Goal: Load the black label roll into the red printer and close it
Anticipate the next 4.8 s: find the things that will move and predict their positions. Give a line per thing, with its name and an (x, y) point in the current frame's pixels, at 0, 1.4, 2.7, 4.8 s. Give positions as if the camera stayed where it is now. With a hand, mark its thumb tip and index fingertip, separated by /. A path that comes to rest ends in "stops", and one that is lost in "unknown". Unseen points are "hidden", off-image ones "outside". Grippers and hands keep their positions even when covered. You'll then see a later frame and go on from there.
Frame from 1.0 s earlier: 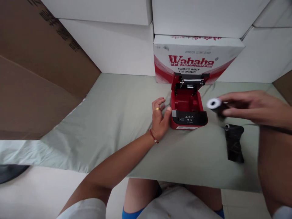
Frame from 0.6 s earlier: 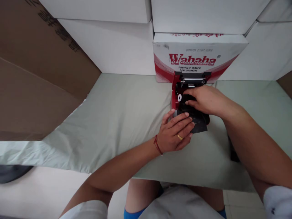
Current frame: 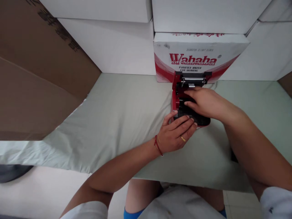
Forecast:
black label roll: (186, 105) hidden (187, 104) (214, 136)
left hand: (190, 130)/(197, 127) (188, 132)/(194, 120) (172, 108)/(169, 96) (171, 115)/(171, 100)
right hand: (187, 102)/(184, 98) (203, 117)/(193, 111) (191, 102)/(186, 101) unknown

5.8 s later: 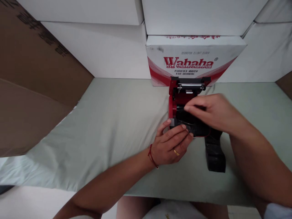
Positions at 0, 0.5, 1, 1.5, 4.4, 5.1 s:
black label roll: (214, 146) (214, 146) (214, 146) (214, 146) (235, 121) (184, 108)
black label roll: (185, 114) (185, 114) (188, 125) (246, 139) stops
left hand: (185, 143)/(197, 139) (188, 144)/(201, 138) (189, 142)/(198, 138) (172, 126)/(166, 109) (169, 122)/(165, 103) (189, 145)/(197, 140)
right hand: (188, 102)/(186, 106) (212, 88)/(201, 83) (205, 124)/(193, 116) (200, 137)/(190, 129) (235, 127)/(231, 118) (187, 106)/(184, 103)

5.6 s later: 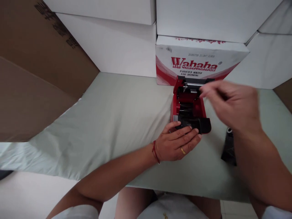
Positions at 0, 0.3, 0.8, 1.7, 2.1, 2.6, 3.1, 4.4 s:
black label roll: (186, 109) (185, 110) (189, 122) (189, 125) (189, 125) (185, 108) (218, 112) (215, 142)
black label roll: (229, 145) (229, 145) (229, 145) (229, 145) (229, 145) (229, 145) (229, 145) (249, 123)
left hand: (193, 143)/(200, 138) (193, 143)/(201, 140) (193, 143)/(201, 138) (174, 118)/(167, 95) (175, 119)/(169, 98) (171, 110)/(168, 102) (171, 109)/(170, 104) (165, 114)/(169, 114)
right hand: (202, 86)/(197, 89) (212, 79)/(203, 78) (205, 121)/(195, 113) (200, 136)/(192, 128) (198, 134)/(190, 132) (188, 108)/(185, 108) (218, 113)/(212, 107) (230, 125)/(217, 117)

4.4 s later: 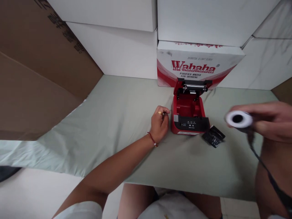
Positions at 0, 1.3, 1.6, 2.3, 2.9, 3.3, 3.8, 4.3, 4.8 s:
black label roll: (214, 136) (214, 136) (214, 136) (214, 136) (214, 136) (214, 136) (207, 140) (211, 138) (210, 137)
black label roll: (244, 121) (184, 110) (187, 120) (193, 124) (189, 123) (189, 123) (185, 110) (201, 115) (239, 126)
left hand: (166, 115)/(169, 114) (191, 142)/(202, 136) (191, 143)/(203, 136) (187, 138)/(193, 127) (173, 114)/(167, 96) (165, 109)/(164, 107) (196, 164)/(192, 164) (194, 162)/(193, 162) (163, 122)/(167, 122)
right hand: (227, 123)/(215, 116) (206, 77)/(198, 76) (204, 106)/(193, 104) (201, 128)/(192, 120) (200, 136)/(191, 130) (198, 112)/(191, 114) (189, 110)/(186, 107) unknown

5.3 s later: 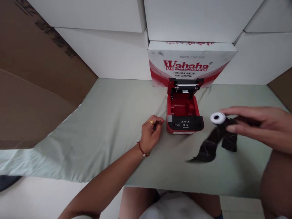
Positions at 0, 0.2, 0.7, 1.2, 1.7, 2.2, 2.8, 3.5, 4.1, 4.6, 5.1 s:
black label roll: (195, 116) (190, 107) (180, 107) (180, 109) (185, 124) (186, 124) (183, 125) (183, 125) (183, 110) (183, 112) (193, 117)
left hand: (160, 122)/(164, 123) (160, 124)/(165, 120) (177, 144)/(190, 133) (180, 146)/(190, 139) (181, 146)/(191, 140) (178, 146)/(188, 137) (165, 119)/(162, 97) (172, 117)/(166, 94) (167, 112)/(165, 106) (168, 112)/(166, 108) (166, 110)/(164, 107)

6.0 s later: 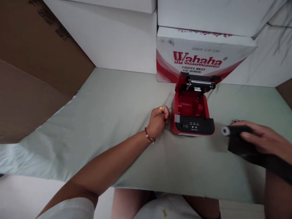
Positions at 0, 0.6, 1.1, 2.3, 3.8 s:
black label roll: (238, 134) (219, 150) stops
black label roll: (235, 122) (239, 131) (216, 116) (189, 110) (190, 124)
left hand: (167, 118)/(165, 119) (168, 117)/(167, 117) (167, 114)/(170, 114) (190, 142)/(204, 140) (176, 117)/(170, 91)
right hand: (237, 132)/(226, 128) (240, 128)/(237, 120) (221, 119)/(213, 109) (220, 78)/(205, 80) (201, 136)/(194, 127)

